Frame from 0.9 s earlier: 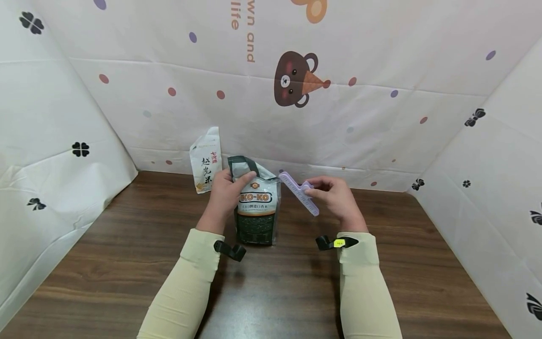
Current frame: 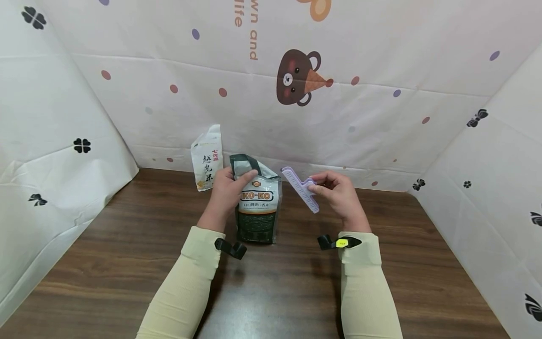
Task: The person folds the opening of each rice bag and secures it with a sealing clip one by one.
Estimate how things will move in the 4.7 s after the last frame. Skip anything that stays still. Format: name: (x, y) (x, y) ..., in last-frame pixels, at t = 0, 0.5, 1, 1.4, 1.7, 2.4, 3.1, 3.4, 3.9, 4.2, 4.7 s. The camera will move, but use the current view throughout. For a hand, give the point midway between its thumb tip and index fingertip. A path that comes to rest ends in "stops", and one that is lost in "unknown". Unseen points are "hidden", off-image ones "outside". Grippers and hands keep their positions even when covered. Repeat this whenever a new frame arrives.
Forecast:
purple sealing clip: (301, 189) (299, 190) (298, 191) (296, 191) (295, 190) (293, 189) (291, 189) (290, 189) (288, 188) stops
right hand: (312, 184) (309, 185) (307, 184) (305, 184) (304, 183) (303, 182) (300, 181) stops

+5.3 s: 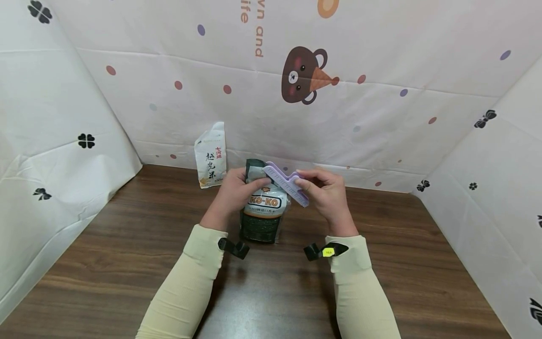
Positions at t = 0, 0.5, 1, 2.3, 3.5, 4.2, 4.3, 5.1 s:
purple sealing clip: (287, 184) (285, 183) (283, 182) (279, 179) (271, 166) stops
left hand: (271, 179) (272, 179) (272, 180) (276, 183) (266, 173) (263, 176) (261, 178) (250, 188)
right hand: (299, 177) (297, 177) (296, 176) (294, 176) (285, 178) (281, 191) stops

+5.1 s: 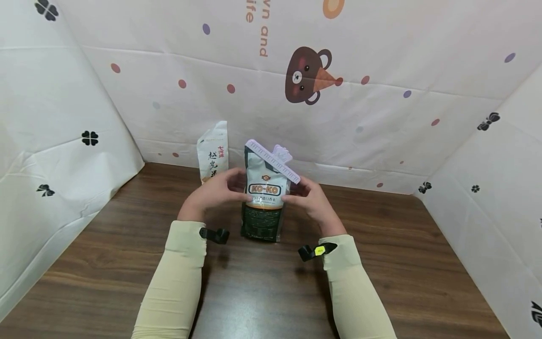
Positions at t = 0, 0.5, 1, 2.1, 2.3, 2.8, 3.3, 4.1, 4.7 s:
green and silver KO-KO rice bag: (265, 195) (265, 195) (267, 194) (289, 185) (295, 180) (308, 173) (321, 168) (331, 167) (331, 165)
purple sealing clip: (274, 160) (274, 160) (278, 160) (300, 150) (307, 145) (322, 141) (335, 142) (346, 137) (347, 134)
left hand: (252, 187) (253, 193) (255, 193) (277, 175) (283, 169) (298, 160) (313, 157) (320, 157) (316, 161)
right hand: (284, 189) (277, 202) (279, 201) (303, 184) (310, 178) (325, 170) (338, 166) (349, 170) (350, 170)

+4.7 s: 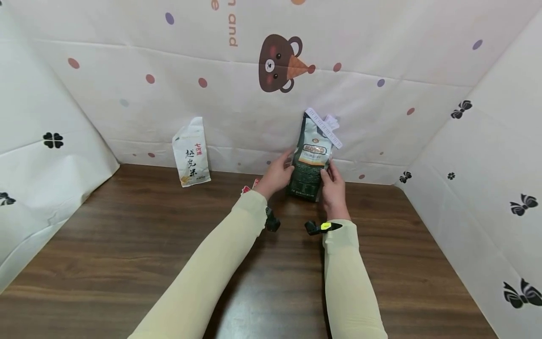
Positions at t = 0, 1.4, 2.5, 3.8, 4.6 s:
left hand: (296, 156) (269, 157) (236, 154) (198, 153) (178, 156)
right hand: (330, 164) (323, 160) (269, 157) (236, 154) (216, 156)

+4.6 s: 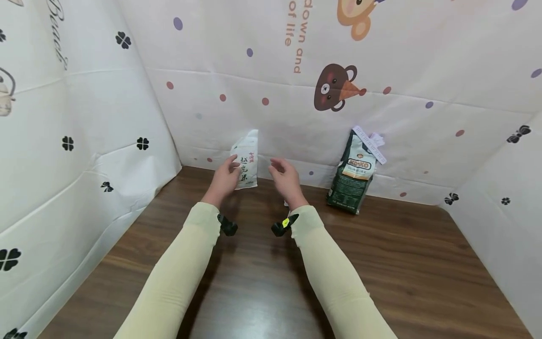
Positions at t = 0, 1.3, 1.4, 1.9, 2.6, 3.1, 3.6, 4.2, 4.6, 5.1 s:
small white rice bag: (246, 161) (245, 162) (245, 162) (245, 163) (246, 171) (247, 172) (251, 178) (258, 187) (265, 188) (278, 191)
left hand: (238, 161) (232, 159) (231, 158) (233, 156) (241, 163) (241, 164) (244, 165) (251, 169) (258, 170) (271, 170)
right hand: (270, 163) (259, 156) (257, 156) (259, 151) (252, 152) (251, 157) (255, 156) (262, 160) (270, 162) (284, 162)

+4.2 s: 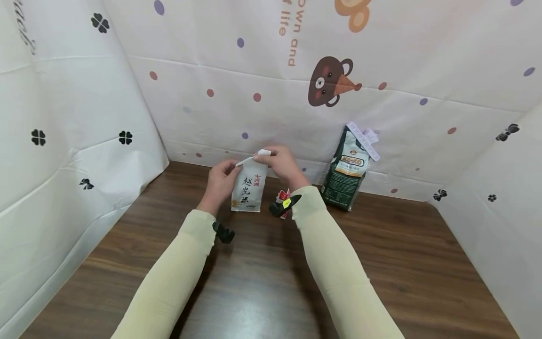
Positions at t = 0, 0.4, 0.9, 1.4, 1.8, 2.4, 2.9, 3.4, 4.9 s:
small white rice bag: (250, 185) (257, 186) (271, 189) (288, 192) (301, 194) (312, 196) (313, 198) stops
left hand: (243, 166) (250, 167) (263, 168) (282, 172) (296, 174) (308, 177) (310, 178) (308, 178) (315, 180)
right hand: (254, 157) (263, 159) (277, 159) (297, 162) (311, 165) (322, 168) (323, 171) (322, 168) (316, 178)

